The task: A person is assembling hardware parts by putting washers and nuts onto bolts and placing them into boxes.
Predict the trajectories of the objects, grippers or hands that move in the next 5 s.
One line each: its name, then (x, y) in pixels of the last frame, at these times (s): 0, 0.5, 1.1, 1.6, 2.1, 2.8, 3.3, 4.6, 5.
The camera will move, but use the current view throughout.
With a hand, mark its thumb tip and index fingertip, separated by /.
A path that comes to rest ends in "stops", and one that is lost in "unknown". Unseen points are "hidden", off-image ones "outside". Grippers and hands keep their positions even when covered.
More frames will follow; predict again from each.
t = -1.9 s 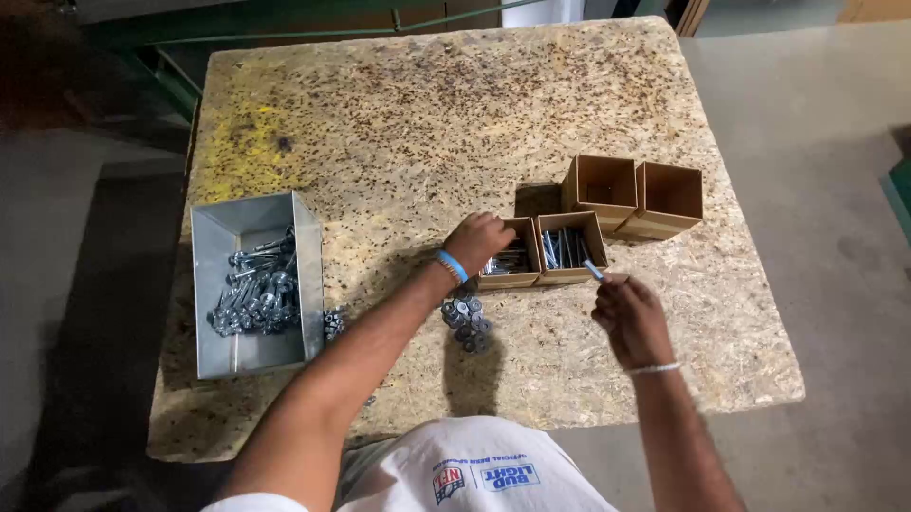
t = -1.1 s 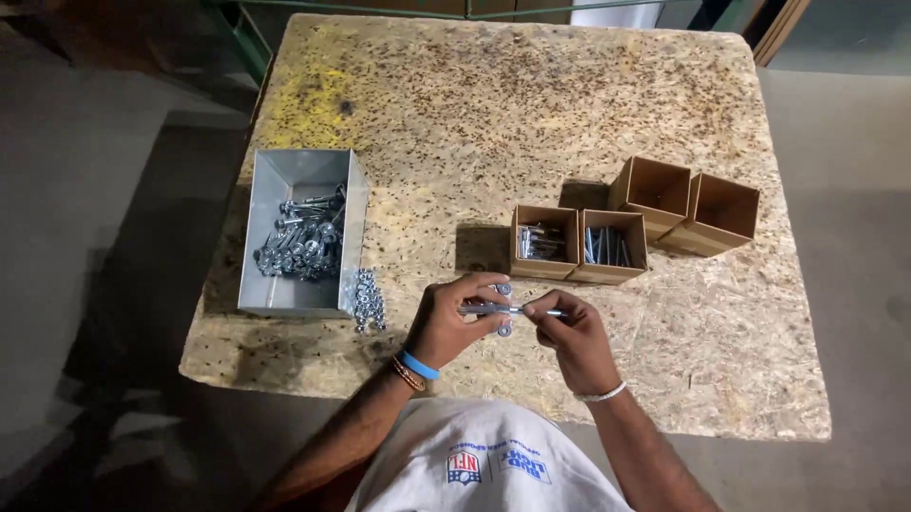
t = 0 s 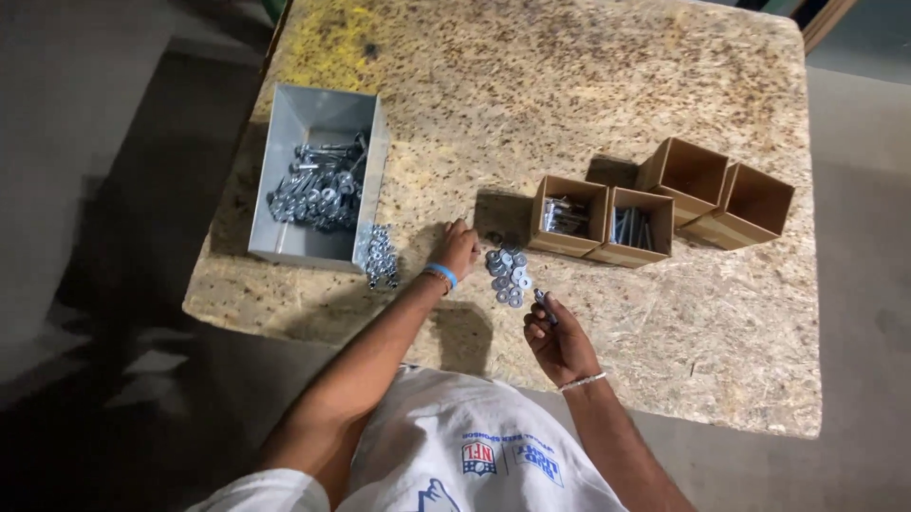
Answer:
steel bolt: (545, 306) (525, 297) (505, 281) (520, 281) (538, 282) (540, 280) (532, 281) (550, 277) (542, 276)
flat steel washer: hidden hidden (496, 266) (515, 274) (532, 275) (538, 276) (528, 279) hidden hidden
left hand: (473, 253)/(472, 247) (476, 254)/(469, 241) (483, 271)/(493, 266) (440, 239)/(442, 219) (428, 232)/(431, 224) (540, 276)/(542, 258) (523, 281)/(528, 268) (512, 270)/(529, 259) (503, 263)/(505, 266)
right hand: (545, 295)/(542, 302) (526, 288)/(527, 298) (508, 275)/(504, 287) (522, 270)/(521, 283) (548, 276)/(546, 286) (550, 276)/(535, 282) (544, 277)/(536, 289) (541, 273)/(532, 276) (531, 271)/(527, 276)

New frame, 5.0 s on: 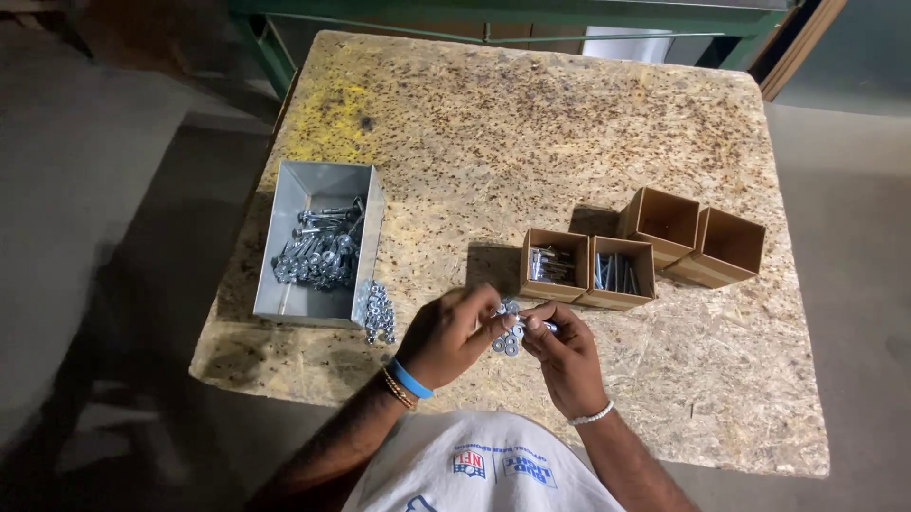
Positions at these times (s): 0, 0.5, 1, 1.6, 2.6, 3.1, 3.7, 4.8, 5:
steel bolt: (538, 323) (477, 322) (387, 299) hidden hidden hidden hidden hidden hidden
steel bolt: hidden hidden hidden hidden hidden (614, 266) (565, 326) (549, 356) (533, 349)
metal sleeve: hidden hidden hidden hidden hidden (546, 246) (508, 319) hidden hidden
left hand: (499, 313)/(501, 316) (446, 315)/(444, 328) (372, 293)/(380, 286) (389, 237)/(390, 235) (541, 268)/(537, 266) (549, 249)/(554, 241) (527, 328)/(526, 308) (479, 315)/(477, 317) (485, 309)/(486, 311)
right hand: (528, 318)/(524, 323) (469, 320)/(471, 323) (425, 297)/(434, 292) (615, 266)/(620, 266) (603, 270)/(606, 273) (636, 274)/(623, 268) (554, 326)/(556, 326) (546, 346)/(548, 353) (531, 338)/(533, 345)

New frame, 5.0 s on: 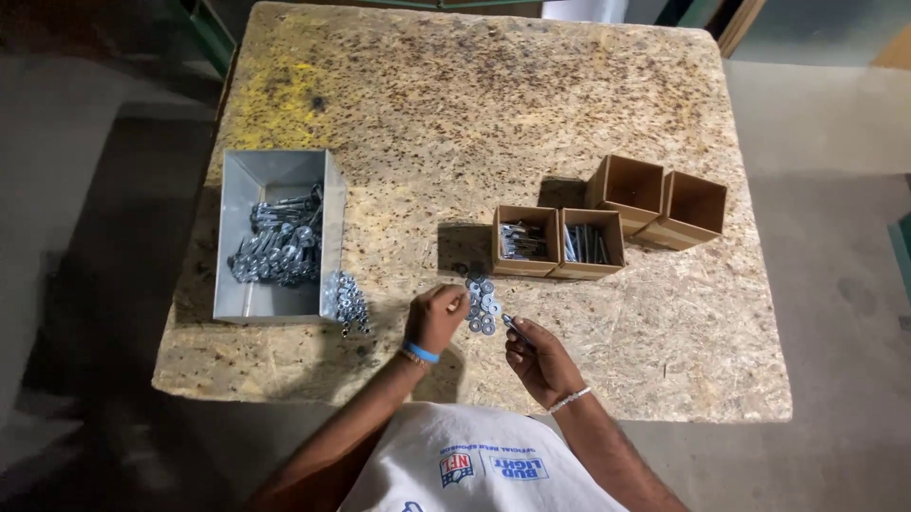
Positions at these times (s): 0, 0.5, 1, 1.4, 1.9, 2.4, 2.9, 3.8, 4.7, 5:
steel bolt: (517, 331) (480, 318) (488, 319) (496, 319) (522, 313) (518, 282) (521, 279) (426, 315) hidden hidden
flat steel washer: (464, 296) (470, 308) (480, 311) (489, 311) (502, 308) hidden hidden hidden hidden hidden
small steel nut: hidden hidden hidden (446, 293) (495, 307) (508, 282) (497, 275) hidden hidden hidden
left hand: (466, 295)/(466, 296) (446, 323)/(448, 320) (375, 284)/(376, 289) (444, 303)/(448, 283) (495, 312)/(501, 295) (504, 288)/(519, 280) (492, 270)/(501, 262) (413, 318)/(414, 307) (457, 231)/(455, 231) (537, 237)/(528, 240)
right hand: (514, 321)/(516, 328) (474, 310)/(476, 316) (487, 310)/(485, 316) (500, 313)/(500, 319) (510, 309)/(511, 312) (518, 282)/(518, 293) (508, 274)/(509, 278) (431, 306)/(436, 315) (578, 237)/(578, 237) (579, 238)/(578, 236)

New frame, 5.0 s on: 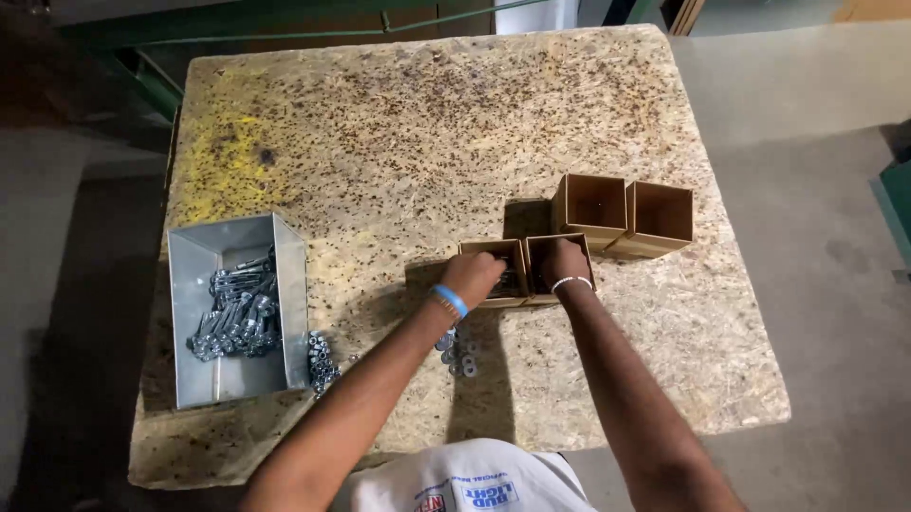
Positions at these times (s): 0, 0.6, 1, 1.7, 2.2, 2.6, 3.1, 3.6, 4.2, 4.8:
steel bolt: hidden (588, 290) (514, 352) (520, 362) (499, 363) (459, 365) (456, 357) (461, 362) (464, 365) (453, 355)
metal sleeve: hidden (510, 280) (453, 359) hidden hidden hidden hidden hidden hidden hidden
flat steel washer: hidden hidden hidden hidden (441, 343) (437, 367) (447, 350) (452, 360) (454, 365) hidden
small steel nut: hidden hidden hidden hidden hidden hidden hidden (420, 364) (434, 380) (429, 364)
left hand: (503, 272)/(495, 275) (507, 284)/(511, 277) (469, 362)/(469, 345) (440, 347)/(435, 345) (441, 342)/(441, 341) (429, 370)/(433, 361) (362, 363)/(355, 363) (418, 371)/(416, 352) (436, 383)/(444, 373) (415, 371)/(421, 364)
right hand: (548, 262)/(548, 258) (598, 291)/(591, 284) (509, 353)/(508, 348) (517, 353)/(514, 360) (497, 358)/(503, 365) (448, 358)/(455, 362) (452, 352)/(456, 356) (461, 363)/(468, 366) (460, 366)/(466, 371) (451, 359)/(457, 362)

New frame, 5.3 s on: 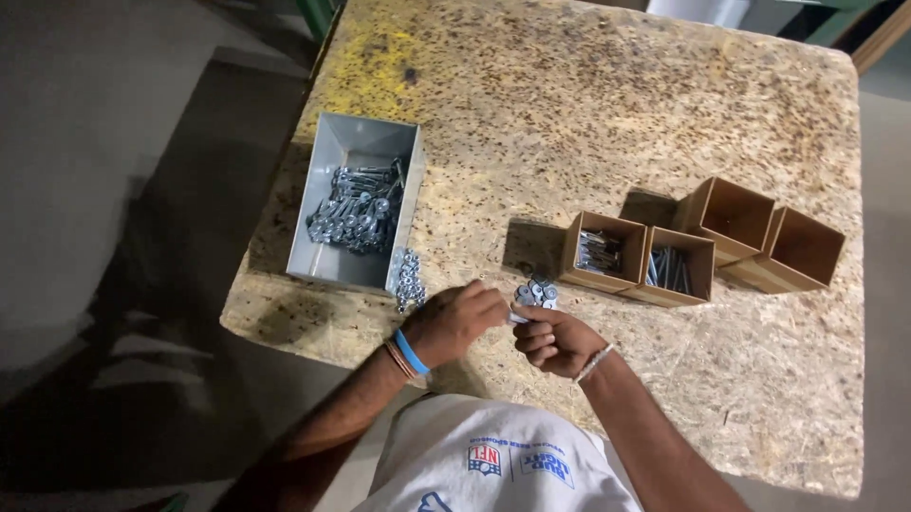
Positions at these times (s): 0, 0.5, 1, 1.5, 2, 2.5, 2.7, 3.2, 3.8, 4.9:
steel bolt: hidden hidden hidden (714, 248) (696, 311) (605, 319) (593, 323) (567, 349) (589, 345) (547, 321)
metal sleeve: hidden hidden hidden hidden (604, 238) (543, 301) (548, 309) hidden hidden hidden
left hand: (491, 311)/(499, 315) (343, 204)/(339, 197) (475, 237)/(482, 239) (594, 239)/(598, 244) (613, 250)/(619, 238) (568, 311)/(572, 294) (564, 316)/(572, 303) (572, 355)/(589, 325) (520, 278)/(519, 273) (532, 316)/(543, 312)
right hand: (520, 309)/(532, 321) (655, 251)/(659, 251) (656, 260)/(655, 262) (688, 251)/(695, 243) (689, 317)/(698, 313) (603, 317)/(604, 315) (590, 318)/(590, 320) (596, 319)/(549, 326) (588, 339)/(589, 345) (543, 311)/(545, 319)

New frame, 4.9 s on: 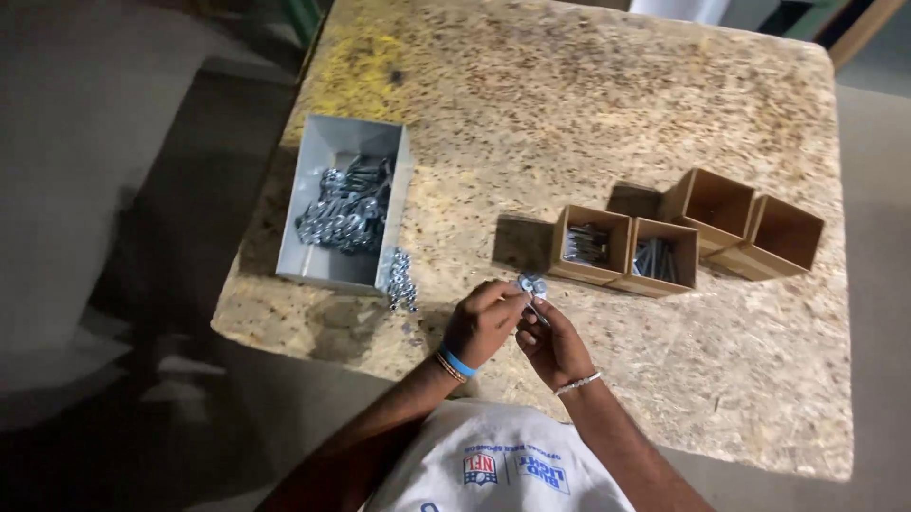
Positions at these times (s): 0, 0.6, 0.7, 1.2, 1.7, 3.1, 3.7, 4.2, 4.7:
steel bolt: (537, 310) (546, 320) (546, 318) (560, 336) (547, 329) (573, 335) (570, 317) (539, 312) (466, 292)
flat steel washer: (530, 299) (538, 309) (538, 308) (553, 326) (537, 325) hidden hidden hidden (458, 293)
small steel nut: hidden hidden hidden hidden (529, 324) (543, 326) (542, 310) (511, 306) hidden
left hand: (521, 304)/(532, 300) (409, 287)/(411, 291) (411, 286)/(413, 290) (420, 287)/(422, 287) (532, 328)/(533, 310) (543, 329)/(538, 326) (525, 306)/(531, 308) (502, 291)/(498, 306) (445, 286)/(449, 310)
right hand: (533, 300)/(534, 308) (542, 308)/(540, 316) (544, 311)/(543, 317) (559, 325)/(555, 331) (544, 325)/(545, 331) (560, 327)/(559, 336) (554, 313)/(555, 321) (523, 306)/(526, 312) (468, 289)/(476, 298)

